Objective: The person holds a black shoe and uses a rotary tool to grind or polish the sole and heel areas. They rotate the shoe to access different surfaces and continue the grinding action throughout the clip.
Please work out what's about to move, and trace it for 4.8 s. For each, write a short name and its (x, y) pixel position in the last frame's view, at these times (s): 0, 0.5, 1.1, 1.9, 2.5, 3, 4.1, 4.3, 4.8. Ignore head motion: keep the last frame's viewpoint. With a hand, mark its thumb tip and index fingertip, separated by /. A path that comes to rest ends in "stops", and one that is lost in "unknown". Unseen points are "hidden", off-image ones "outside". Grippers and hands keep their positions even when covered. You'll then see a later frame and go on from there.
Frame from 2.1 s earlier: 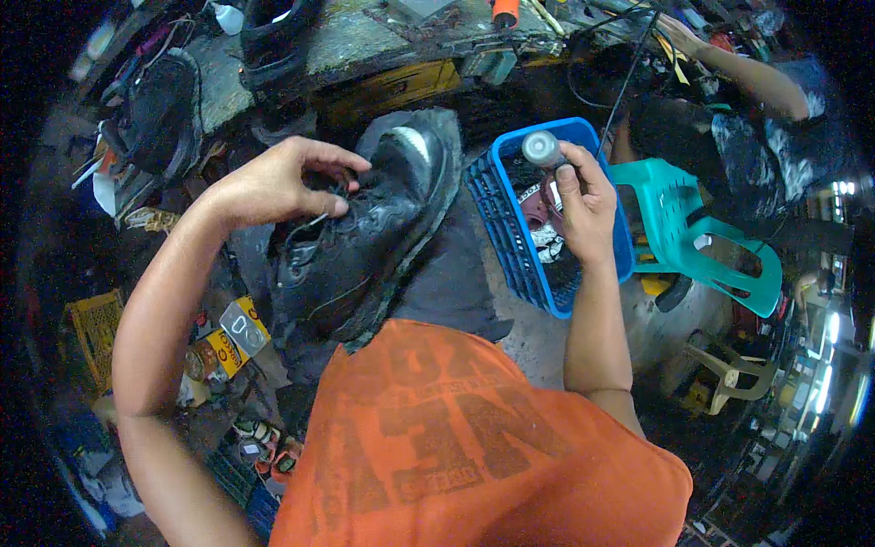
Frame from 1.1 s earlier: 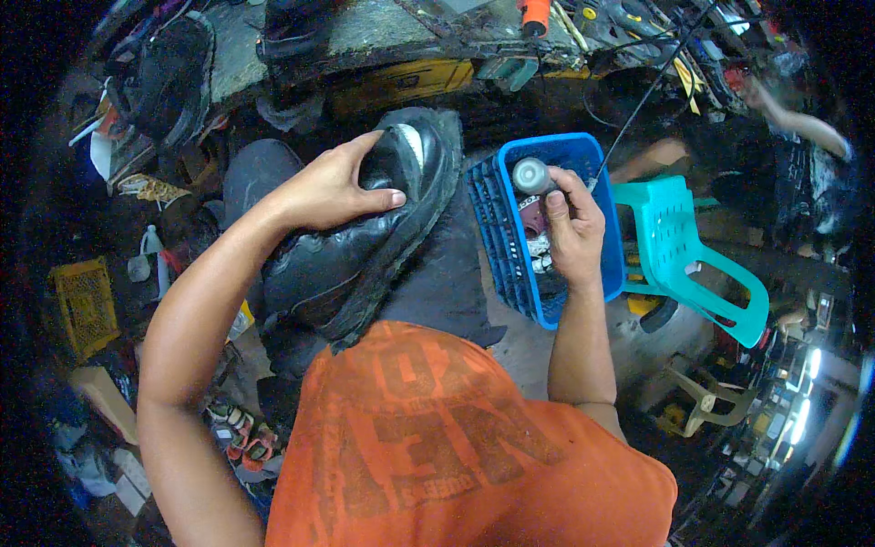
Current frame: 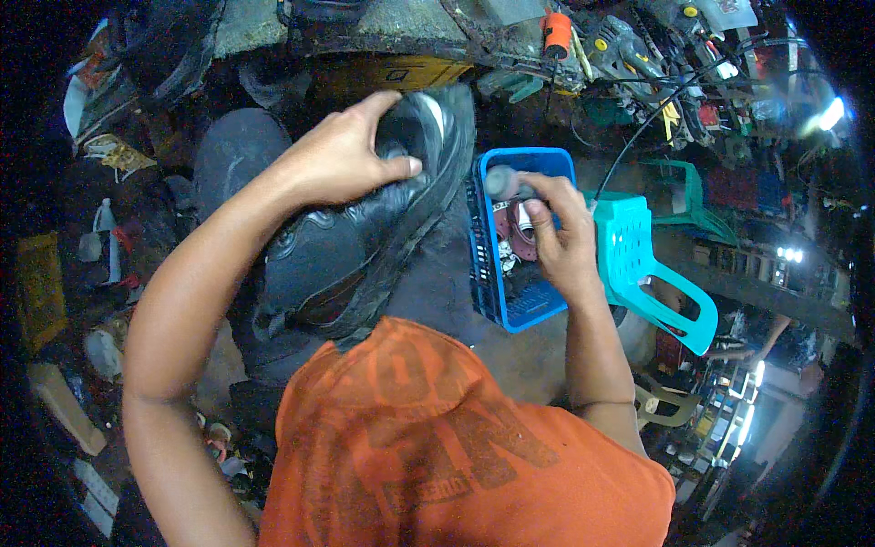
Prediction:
black leather boot: (366, 222) (451, 195) (444, 210) (466, 189) (457, 186) (444, 162) (382, 179) (412, 178) (359, 227)
rotary grinding tool with flexible shaft: (517, 187) (574, 131) (510, 134) (581, 234) (466, 261) (472, 233) (525, 146) (534, 131) (513, 67)
left hand: (411, 167)/(389, 96) (434, 166)/(387, 142) (415, 188)/(412, 123) (442, 209)/(436, 145) (427, 199)/(418, 145) (415, 189)/(401, 149) (454, 269)/(434, 234) (403, 210)/(445, 113) (427, 202)/(364, 139)
right hand: (525, 202)/(521, 179) (575, 151)/(578, 131) (508, 140)/(519, 117) (582, 246)/(586, 215) (471, 279)/(477, 245) (472, 251)/(475, 225) (520, 157)/(528, 143) (530, 140)/(537, 126) (514, 80)/(521, 66)

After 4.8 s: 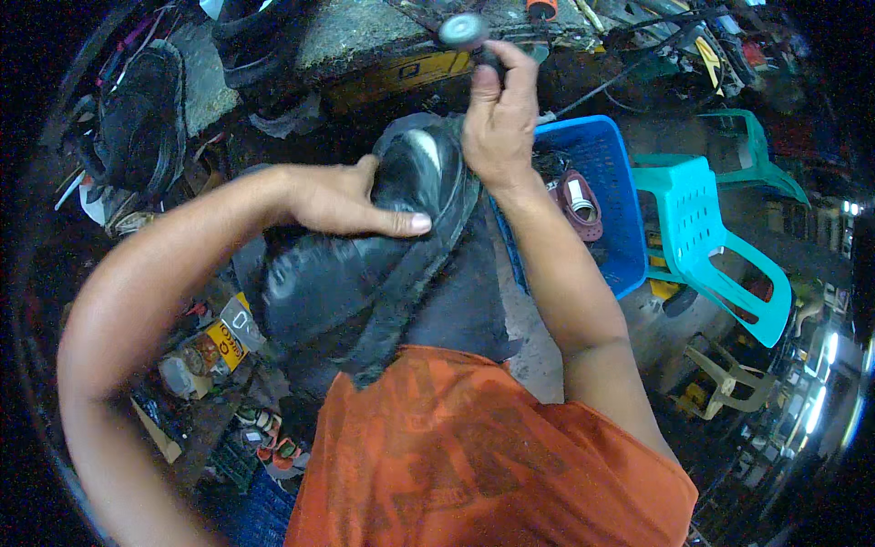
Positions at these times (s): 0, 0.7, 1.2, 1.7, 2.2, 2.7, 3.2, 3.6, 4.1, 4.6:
black leather boot: (366, 257) (380, 275) (400, 279) (408, 284) stops
rotary grinding tool with flexible shaft: (479, 49) (490, 154) (504, 211) (508, 208) (511, 217) stops
left hand: (421, 226)/(365, 160) (417, 233)/(389, 173) (434, 219)/(396, 162) (446, 216)/(414, 171) (454, 215)/(418, 169) (456, 213)/(417, 162) (457, 215)/(419, 160) (456, 215)/(419, 163) stops
right hand: (482, 65)/(491, 43) (501, 169)/(495, 138) (527, 225)/(510, 195) (527, 224)/(515, 194) (523, 234)/(518, 206) (522, 237)/(520, 209) stops

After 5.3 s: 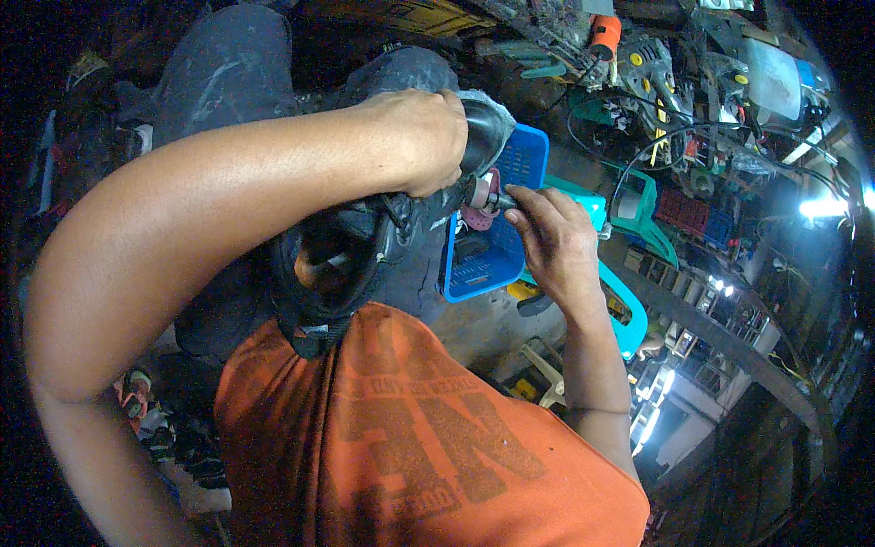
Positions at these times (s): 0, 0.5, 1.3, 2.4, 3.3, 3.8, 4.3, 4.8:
black leather boot: (383, 226) (383, 223) (384, 222) (384, 205) (358, 145) (370, 181) (359, 188) (332, 159)
rotary grinding tool with flexible shaft: (498, 200) (501, 194) (506, 190) (577, 185) (533, 109) (603, 91) (543, 98) (567, 56)
left hand: (447, 170)/(428, 107) (447, 168)/(427, 107) (448, 169)/(427, 105) (453, 165)/(450, 98) (416, 250)/(439, 174) (442, 164)/(420, 135) (408, 158)/(399, 115) (400, 137)/(423, 83)
right hand: (509, 216)/(513, 191) (510, 210)/(515, 187) (513, 208)/(517, 187) (578, 203)/(581, 182) (534, 125)/(532, 114) (594, 107)/(597, 92) (538, 109)/(545, 92) (554, 70)/(559, 61)

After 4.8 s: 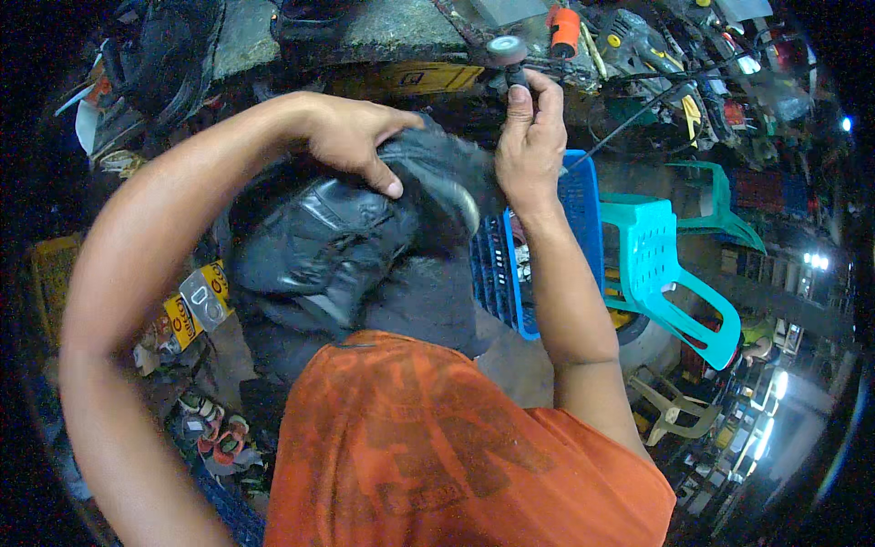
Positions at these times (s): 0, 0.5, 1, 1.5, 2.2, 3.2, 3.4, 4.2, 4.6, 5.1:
black leather boot: (358, 226) (381, 154) (367, 154) (364, 170) (373, 158) (392, 166) (423, 160) (422, 152) (422, 166) (453, 158)
rotary grinding tool with flexible shaft: (514, 72) (484, 146) (538, 164) (528, 215) (506, 233) (497, 226) (545, 197) (536, 198) (522, 186) (544, 199)
left hand: (396, 197)/(415, 145) (419, 308)/(392, 281) (395, 161)/(393, 166) (382, 203)/(340, 167) (377, 224)/(375, 192) (410, 216)/(380, 178) (437, 206)/(381, 160) (417, 242)/(459, 211) (431, 248)/(465, 219) (468, 244)/(486, 219)
right hand: (505, 92)/(513, 80) (484, 159)/(489, 148) (529, 178)/(535, 165) (531, 226)/(526, 209) (509, 249)/(512, 230) (501, 238)/(507, 223) (537, 219)/(540, 206) (524, 206)/(532, 190) (529, 199)/(533, 185) (555, 212)/(558, 197)

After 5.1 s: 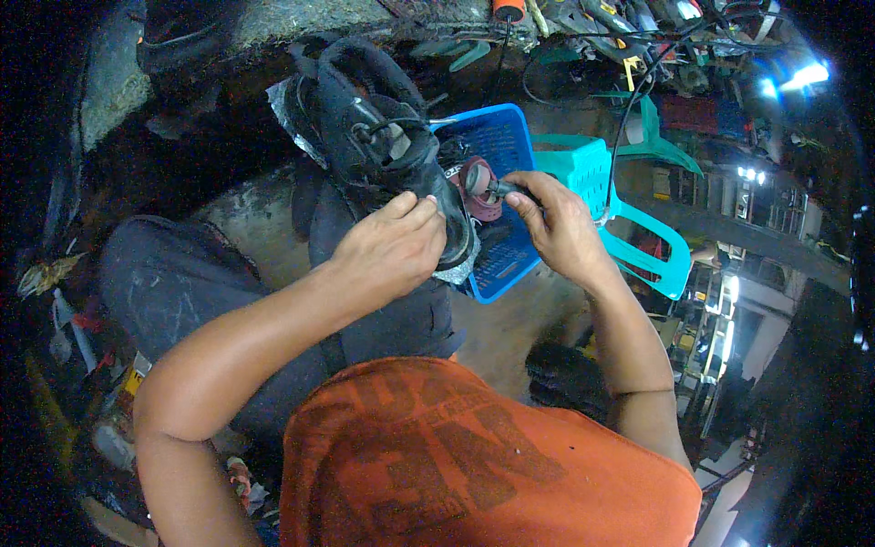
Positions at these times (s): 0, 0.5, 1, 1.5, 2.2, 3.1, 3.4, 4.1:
black leather boot: (386, 153) (366, 178) (338, 189) (307, 205) (312, 199) (253, 237) (276, 231) (258, 229)
rotary grinding tool with flexible shaft: (498, 185) (502, 182) (493, 153) (467, 162) (479, 159) (416, 258) (463, 234) (432, 226)
left hand: (423, 249)/(436, 216) (414, 275)/(428, 240) (460, 272)/(423, 238) (405, 283)/(382, 271) (386, 254)/(367, 231) (367, 294)/(346, 294) (373, 304)/(364, 277) (373, 301)/(393, 252)
right hand: (513, 198)/(512, 179) (517, 192)/(516, 176) (493, 167)/(495, 153) (471, 178)/(473, 161) (478, 180)/(483, 158) (422, 268)/(415, 230) (454, 247)/(448, 216) (443, 240)/(439, 217)

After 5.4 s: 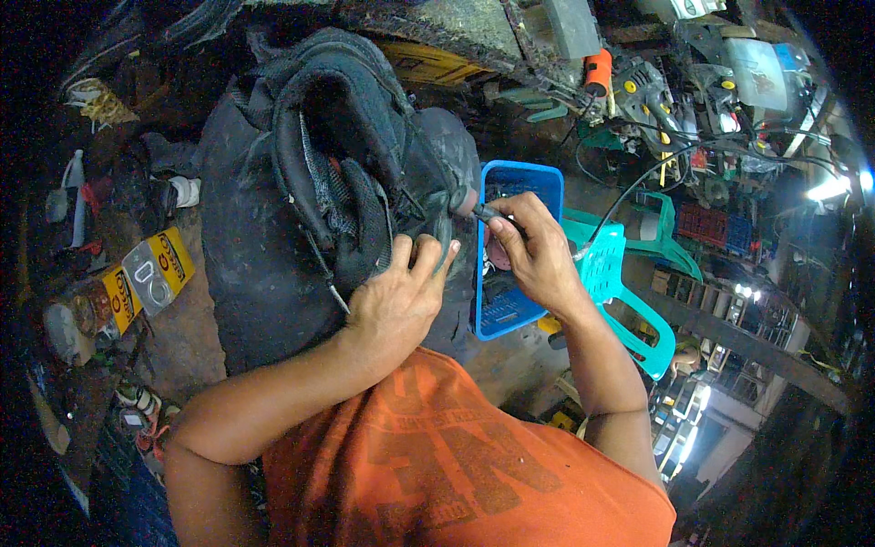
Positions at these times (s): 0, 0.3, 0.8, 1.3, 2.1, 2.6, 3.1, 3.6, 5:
black leather boot: (358, 164) (361, 164) (362, 162) (372, 157) (389, 152) (400, 144) (389, 143) stops
rotary grinding tool with flexible shaft: (483, 211) (481, 211) (483, 210) (483, 211) (503, 198) (495, 203) (515, 201) (498, 202) (490, 202)
right hand: (494, 222)/(495, 209) (492, 223)/(493, 208) (494, 218)/(496, 206) (496, 220)/(497, 207) (512, 213)/(513, 200) (510, 214)/(512, 203) (528, 215)/(526, 206) (508, 215)/(503, 207) (498, 213)/(492, 203)

